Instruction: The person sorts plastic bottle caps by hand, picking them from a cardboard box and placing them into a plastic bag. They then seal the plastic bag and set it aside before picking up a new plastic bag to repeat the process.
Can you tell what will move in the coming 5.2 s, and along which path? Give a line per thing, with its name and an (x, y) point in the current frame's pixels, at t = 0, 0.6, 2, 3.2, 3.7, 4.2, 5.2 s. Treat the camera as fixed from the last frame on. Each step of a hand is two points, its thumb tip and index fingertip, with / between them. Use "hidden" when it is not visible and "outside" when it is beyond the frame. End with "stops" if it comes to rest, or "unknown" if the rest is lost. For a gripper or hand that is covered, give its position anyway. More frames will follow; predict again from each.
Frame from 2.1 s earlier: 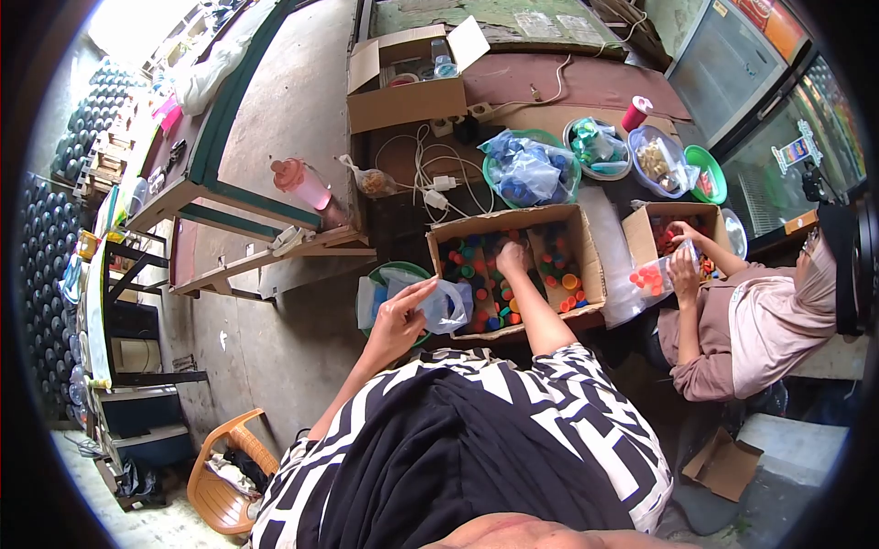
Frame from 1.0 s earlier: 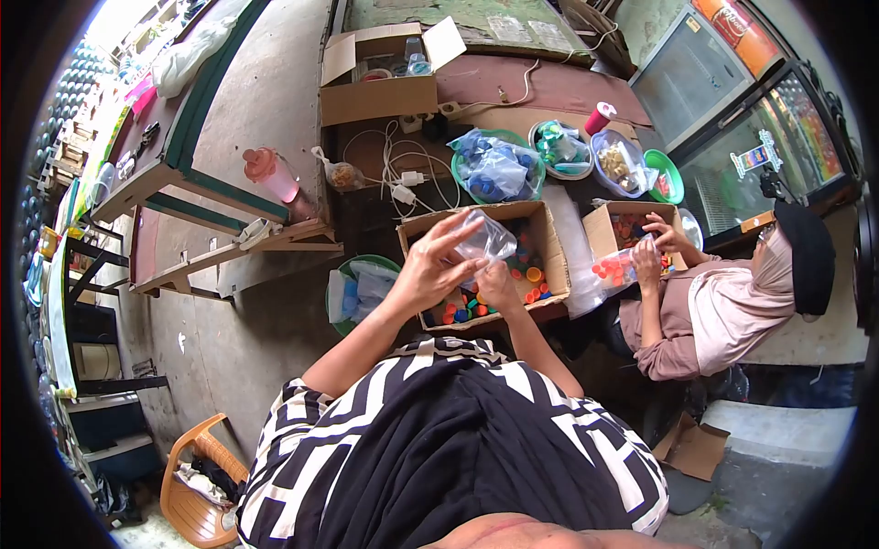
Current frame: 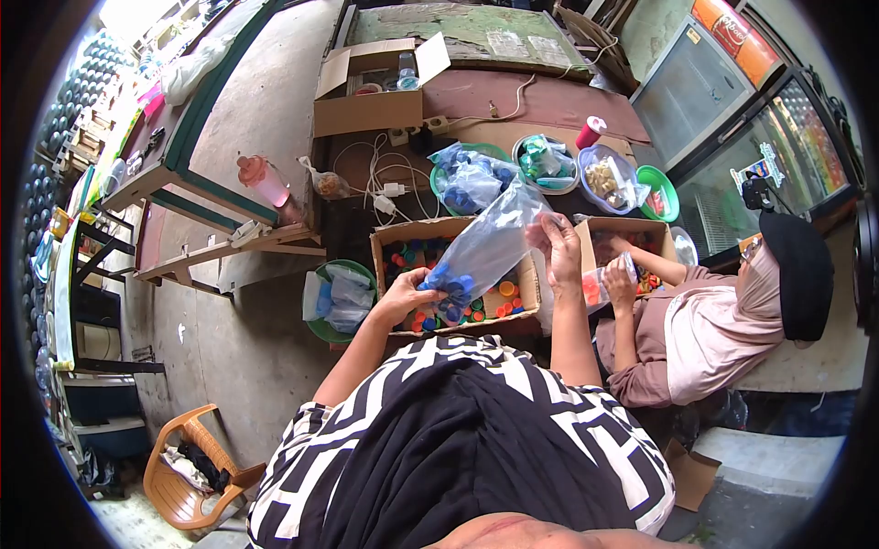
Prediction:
clear plastic bag of blue bottle caps: (483, 253) (483, 261) (471, 297) (471, 280) (475, 283) (477, 279) (493, 277)
left hand: (443, 291)/(443, 278) (470, 256)/(468, 252) (462, 305)/(459, 310) (465, 284)/(458, 277) (462, 280)/(457, 281) (480, 292)/(467, 256) (490, 271)/(492, 279)
right hand: (547, 214)/(539, 212) (499, 234)/(489, 235) (485, 299)/(487, 300) (484, 277)/(485, 279) (477, 283)/(485, 262) (485, 277)/(481, 269) (497, 283)/(489, 285)

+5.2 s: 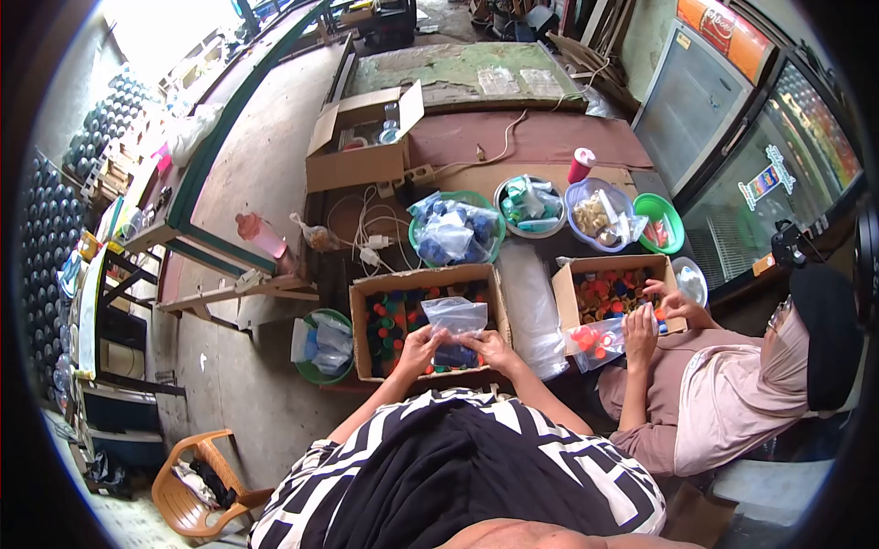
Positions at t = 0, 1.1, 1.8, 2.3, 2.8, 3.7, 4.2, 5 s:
clear plastic bag of blue bottle caps: (455, 331) (423, 305) (420, 345) (419, 339) (422, 342) (427, 343) (435, 343) (441, 339)
left hand: (446, 327)/(451, 334) (407, 302)/(411, 306) (406, 361)/(402, 327) (404, 350)/(405, 344) (405, 336)/(401, 331) (416, 331)/(413, 330) (430, 356)/(430, 339) (431, 343)/(431, 340)
right hand: (461, 337)/(457, 338) (445, 312)/(443, 309) (435, 368)/(443, 327) (440, 352)/(441, 351) (434, 359)/(440, 336) (453, 342)/(452, 339) (442, 352)/(449, 343) (447, 344)/(452, 345)

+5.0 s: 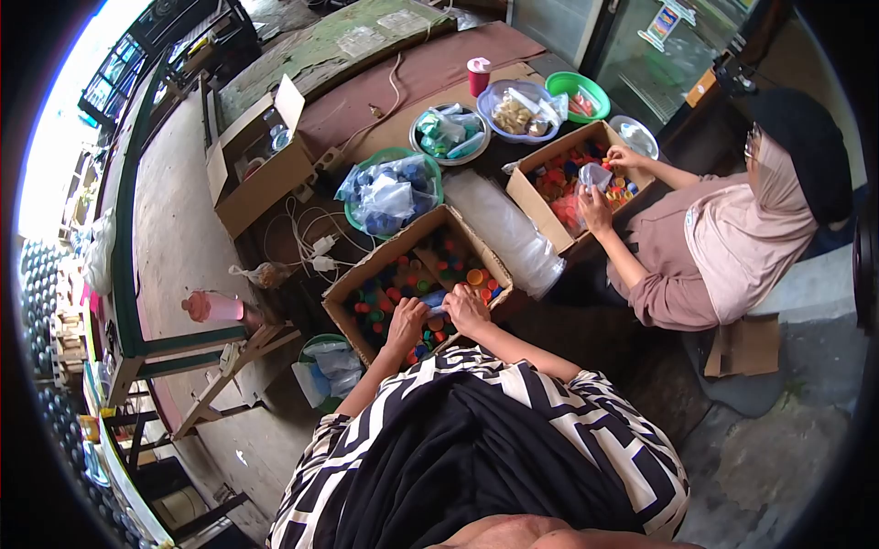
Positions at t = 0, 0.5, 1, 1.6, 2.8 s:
clear plastic bag of blue bottle caps: (435, 302) (432, 303) (393, 265) (375, 139) (391, 150)
left hand: (428, 312)/(426, 308) (425, 310)/(423, 306) (380, 265)/(379, 262) (368, 133)/(365, 131) (378, 189)/(369, 183)
right hand: (443, 303)/(448, 302) (442, 300)/(444, 300) (482, 265)/(492, 241) (490, 268)/(500, 258) (489, 267)/(499, 255)

